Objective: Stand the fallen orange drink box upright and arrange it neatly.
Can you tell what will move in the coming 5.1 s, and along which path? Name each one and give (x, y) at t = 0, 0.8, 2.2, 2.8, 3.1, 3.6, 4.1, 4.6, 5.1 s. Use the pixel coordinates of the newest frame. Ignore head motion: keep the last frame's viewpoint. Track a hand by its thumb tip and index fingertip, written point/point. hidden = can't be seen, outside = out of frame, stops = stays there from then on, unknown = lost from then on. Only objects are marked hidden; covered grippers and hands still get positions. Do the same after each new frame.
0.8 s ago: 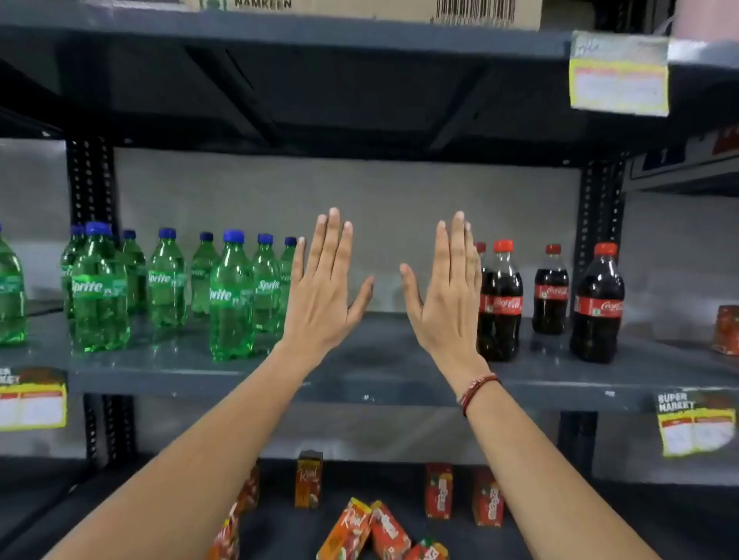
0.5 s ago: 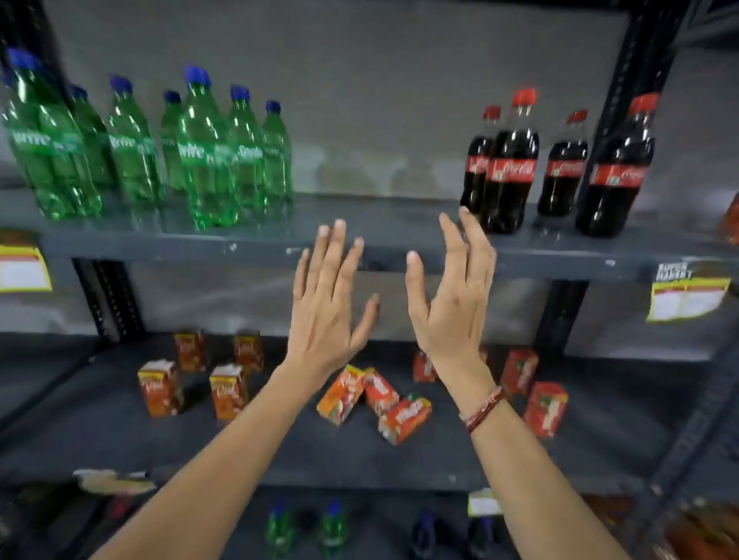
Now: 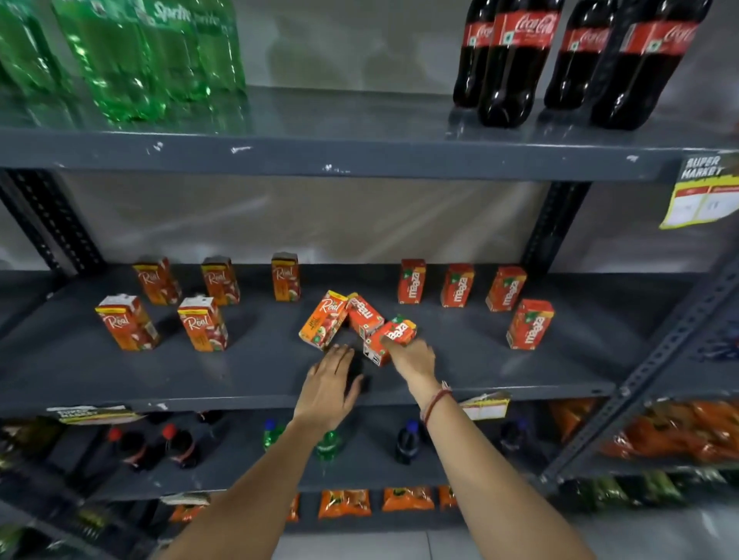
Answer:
red-orange Maaza drink box: (390, 339) (386, 332) (478, 321) stops
red-orange Maaza drink box: (364, 315) (364, 315) (364, 315) (364, 315) (362, 314) (378, 302) (378, 313) (413, 319) (418, 319)
right hand: (376, 337)/(398, 345) (361, 349)/(388, 345) (465, 344)/(484, 323) (385, 312)/(396, 312) (361, 325)/(375, 312) (359, 326)/(371, 326) (362, 342)/(376, 336) (406, 346)/(418, 325) (415, 342)/(428, 325)

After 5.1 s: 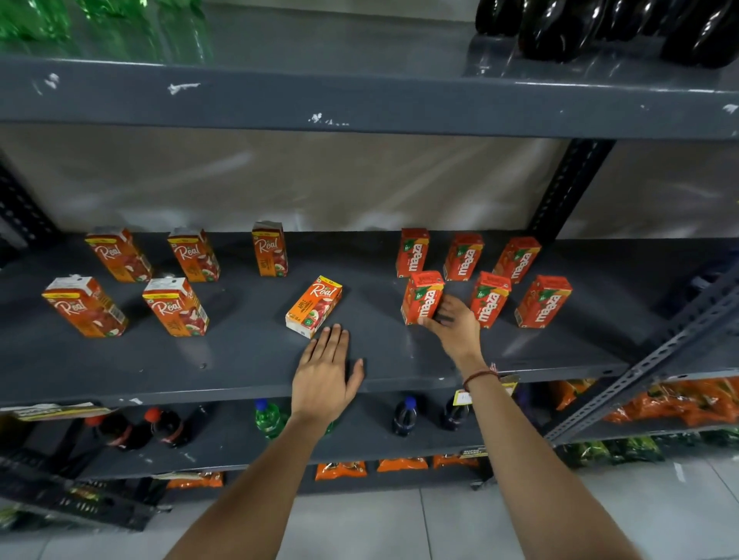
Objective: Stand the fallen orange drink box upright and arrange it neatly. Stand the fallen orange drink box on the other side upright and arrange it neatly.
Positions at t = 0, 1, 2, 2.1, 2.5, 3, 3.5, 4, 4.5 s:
orange Real juice box: (314, 306) (307, 303) (268, 320) (276, 317) (274, 314) (273, 307) (262, 303) stops
left hand: (357, 359)/(340, 338) (245, 360)/(242, 340) (246, 360)/(240, 340) (246, 360)/(240, 340) (245, 360)/(241, 342) (246, 360)/(241, 343) (246, 360)/(242, 341) (250, 357)/(241, 338) (432, 329)/(407, 305)
right hand: (418, 323)/(432, 304) (276, 318)/(311, 310) (253, 358)/(272, 339) (261, 353)/(281, 332) (262, 342)/(281, 315) (266, 337)/(282, 310) (256, 331)/(271, 305) (324, 335)/(334, 320) (461, 324)/(504, 314)

